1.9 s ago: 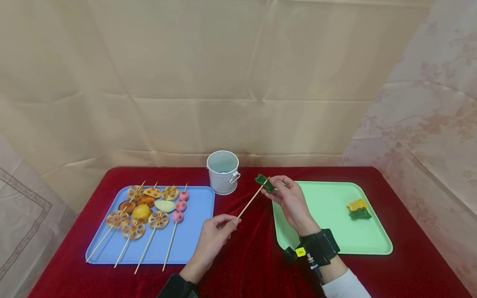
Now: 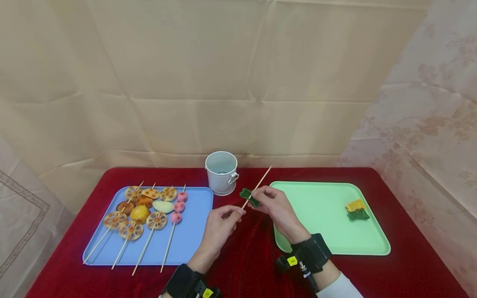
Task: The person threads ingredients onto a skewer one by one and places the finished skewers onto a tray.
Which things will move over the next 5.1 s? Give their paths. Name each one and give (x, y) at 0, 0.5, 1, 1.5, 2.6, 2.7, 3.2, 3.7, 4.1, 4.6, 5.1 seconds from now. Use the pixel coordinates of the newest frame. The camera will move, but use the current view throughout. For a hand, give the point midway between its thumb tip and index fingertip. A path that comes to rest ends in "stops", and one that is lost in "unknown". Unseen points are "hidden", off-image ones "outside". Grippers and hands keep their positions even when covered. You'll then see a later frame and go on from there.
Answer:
wooden skewer: (244, 206) (243, 207) (239, 207) (233, 208) stops
green pepper piece: (250, 197) (246, 203) (242, 204) (235, 206) (234, 208) stops
yellow pepper piece: (355, 205) (355, 205) (355, 205) (355, 205) (355, 205) (355, 205) (355, 205) (355, 205) (350, 198) (326, 193) (300, 184)
left hand: (244, 212) (243, 212) (240, 213) (233, 214) stops
right hand: (253, 194) (248, 199) (257, 190) (291, 184) (356, 197) (358, 199) (358, 202) (359, 204) (356, 198) (330, 192) (307, 183)

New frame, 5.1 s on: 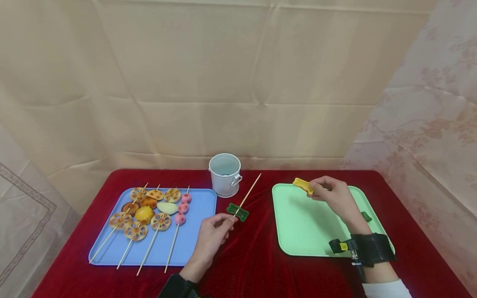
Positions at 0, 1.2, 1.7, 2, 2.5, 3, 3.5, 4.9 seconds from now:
wooden skewer: (236, 213) (245, 222) stops
green pepper piece: (238, 212) (248, 220) stops
yellow pepper piece: (303, 185) (277, 183) (274, 185) (273, 185) (271, 188) (268, 190) (270, 191) (255, 206)
left hand: (236, 220) (244, 228) stops
right hand: (310, 185) (285, 182) (281, 184) (280, 186) (278, 188) (275, 189) (273, 189) (257, 206)

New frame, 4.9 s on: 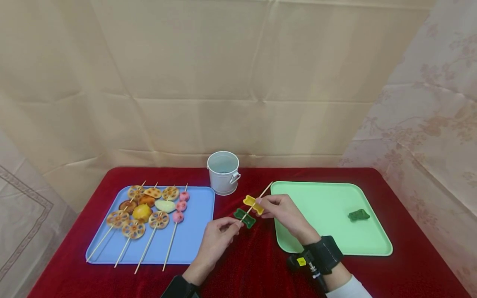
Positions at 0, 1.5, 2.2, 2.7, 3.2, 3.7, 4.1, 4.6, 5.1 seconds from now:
yellow pepper piece: (253, 204) (249, 207) (244, 202) stops
green pepper piece: (359, 215) (359, 215) (359, 215) (359, 215) (358, 215) (357, 216) (351, 208) (319, 189) (293, 181)
right hand: (255, 204) (279, 186) (336, 190) (359, 206) (362, 211) (360, 213) (353, 206) (324, 188) (299, 179)

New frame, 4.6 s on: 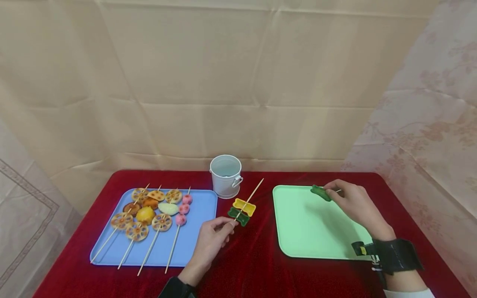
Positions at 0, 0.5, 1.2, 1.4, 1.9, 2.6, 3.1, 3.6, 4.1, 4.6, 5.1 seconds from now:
wooden skewer: (236, 219) (237, 219) (242, 222) stops
green pepper piece: (238, 217) (239, 217) (244, 220) stops
yellow pepper piece: (244, 207) (245, 207) (251, 212) stops
green pepper piece: (321, 193) (294, 184) (285, 184) (281, 185) (277, 186) (273, 188) stops
left hand: (237, 224) (237, 225) (242, 228) stops
right hand: (326, 192) (301, 182) (291, 184) (288, 185) (282, 186) (280, 188) (279, 190) (277, 192) (277, 191) (276, 187) (273, 189)

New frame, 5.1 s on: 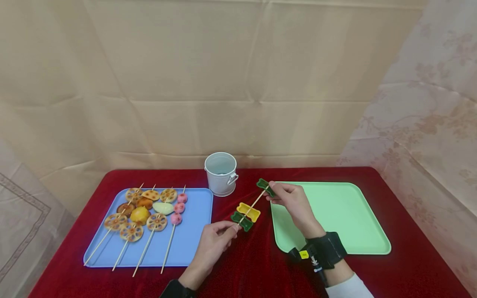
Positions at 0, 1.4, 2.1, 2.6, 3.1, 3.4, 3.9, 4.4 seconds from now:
wooden skewer: (240, 222) (242, 223) (244, 220) (245, 218) (243, 221) (232, 220) (197, 224) (190, 227)
green pepper piece: (242, 221) (244, 222) (246, 218) (247, 217) (245, 219) (235, 218) (199, 217) (193, 221)
yellow pepper piece: (249, 212) (251, 213) (253, 209) (253, 207) (251, 210) (241, 209) (202, 206) (195, 211)
green pepper piece: (266, 187) (265, 190) (265, 190) (259, 194) (256, 198) (248, 197) (205, 193) (197, 200)
left hand: (240, 228) (242, 230) (245, 224) (245, 222) (243, 225) (232, 224) (200, 227) (192, 230)
right hand: (268, 186) (264, 188) (259, 189) (255, 192) (257, 193) (264, 191) (281, 179) (279, 180)

